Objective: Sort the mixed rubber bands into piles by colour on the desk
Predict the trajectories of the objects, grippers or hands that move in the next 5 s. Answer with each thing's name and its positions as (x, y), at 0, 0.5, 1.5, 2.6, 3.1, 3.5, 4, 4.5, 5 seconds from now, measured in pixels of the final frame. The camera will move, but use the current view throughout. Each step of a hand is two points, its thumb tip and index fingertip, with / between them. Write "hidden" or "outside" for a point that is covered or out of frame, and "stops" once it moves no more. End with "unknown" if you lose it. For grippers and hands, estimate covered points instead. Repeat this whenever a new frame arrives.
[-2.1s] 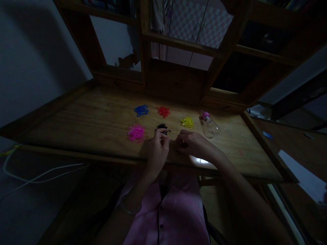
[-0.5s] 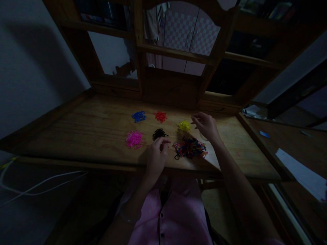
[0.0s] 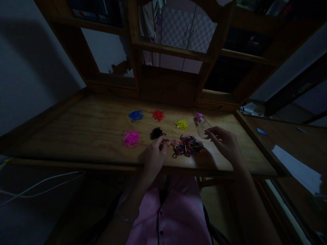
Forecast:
yellow rubber band: hidden hidden hidden hidden hidden hidden hidden (204, 148) (186, 123)
right hand: (209, 133)/(206, 133) (207, 153)/(205, 149) (205, 148)/(203, 145) (201, 141)/(201, 141) (200, 139)/(200, 138) (205, 142)/(206, 143) (209, 154)/(205, 153) (207, 152)/(206, 150) (188, 125)/(186, 123)

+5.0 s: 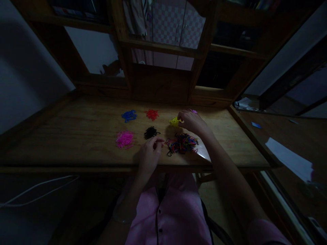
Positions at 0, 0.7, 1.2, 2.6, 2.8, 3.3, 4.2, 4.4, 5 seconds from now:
left hand: (160, 143)/(164, 142) (160, 143)/(165, 142) (161, 143)/(165, 142) (171, 151)/(175, 150) (171, 151)/(177, 149) (174, 141)/(175, 139) (177, 150)/(179, 146) (176, 149)/(176, 143) (180, 155)/(178, 148)
right hand: (182, 122)/(179, 121) (182, 126)/(176, 125) (190, 154)/(185, 152) (194, 154)/(191, 146) (196, 155)/(193, 147) (194, 154)/(193, 149) (186, 156)/(189, 148) (191, 151)/(192, 146) (185, 151)/(183, 150)

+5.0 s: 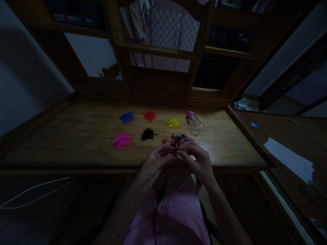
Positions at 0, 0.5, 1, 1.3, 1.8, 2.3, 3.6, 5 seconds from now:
black rubber band: (176, 152) (173, 151) (147, 136) (149, 136) hidden hidden hidden hidden
red rubber band: hidden (175, 149) (163, 138) (155, 119) hidden hidden hidden hidden
left hand: (176, 155)/(173, 149) (173, 153)/(175, 149) (148, 139)/(150, 136) (146, 139)/(150, 136) (147, 139)/(147, 135) (147, 137)/(151, 135) (151, 114)/(154, 112) (177, 137)/(173, 136)
right hand: (180, 152)/(178, 151) (178, 151)/(174, 151) (167, 136)/(165, 137) (158, 117)/(158, 118) (159, 103)/(157, 105) (205, 93)/(201, 96) (208, 105)/(205, 109) (207, 105)/(204, 110)

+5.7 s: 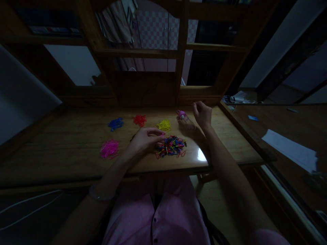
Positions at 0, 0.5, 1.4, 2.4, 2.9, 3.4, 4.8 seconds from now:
pink rubber band: (164, 137) (165, 137) (166, 137) (158, 142) (102, 146) hidden hidden
left hand: (168, 137)/(165, 134) (168, 136)/(166, 134) (165, 141)/(173, 138) (158, 141)/(160, 139) (99, 147)/(96, 147) (103, 143)/(102, 141) (166, 153)/(169, 150)

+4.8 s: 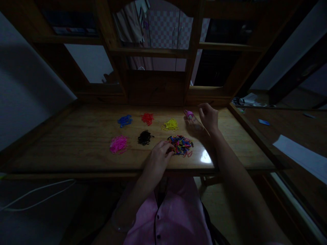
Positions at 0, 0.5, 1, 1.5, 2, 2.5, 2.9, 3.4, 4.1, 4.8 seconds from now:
red rubber band: hidden hidden hidden hidden (174, 142) (173, 140) (173, 140) (169, 136) (158, 123) (150, 124)
left hand: (173, 152)/(176, 150) (170, 148)/(173, 148) (173, 147)/(176, 147) (175, 148)/(177, 145) (173, 144)/(176, 142) (172, 142)/(175, 139) (171, 141)/(171, 140) (170, 136)/(168, 135) (157, 123)/(157, 123) (163, 151)/(161, 153)

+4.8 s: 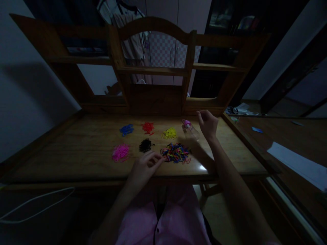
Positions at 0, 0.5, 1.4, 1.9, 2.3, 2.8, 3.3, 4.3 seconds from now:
left hand: (164, 158)/(162, 160) (165, 159)/(164, 164) (165, 162)/(162, 173) stops

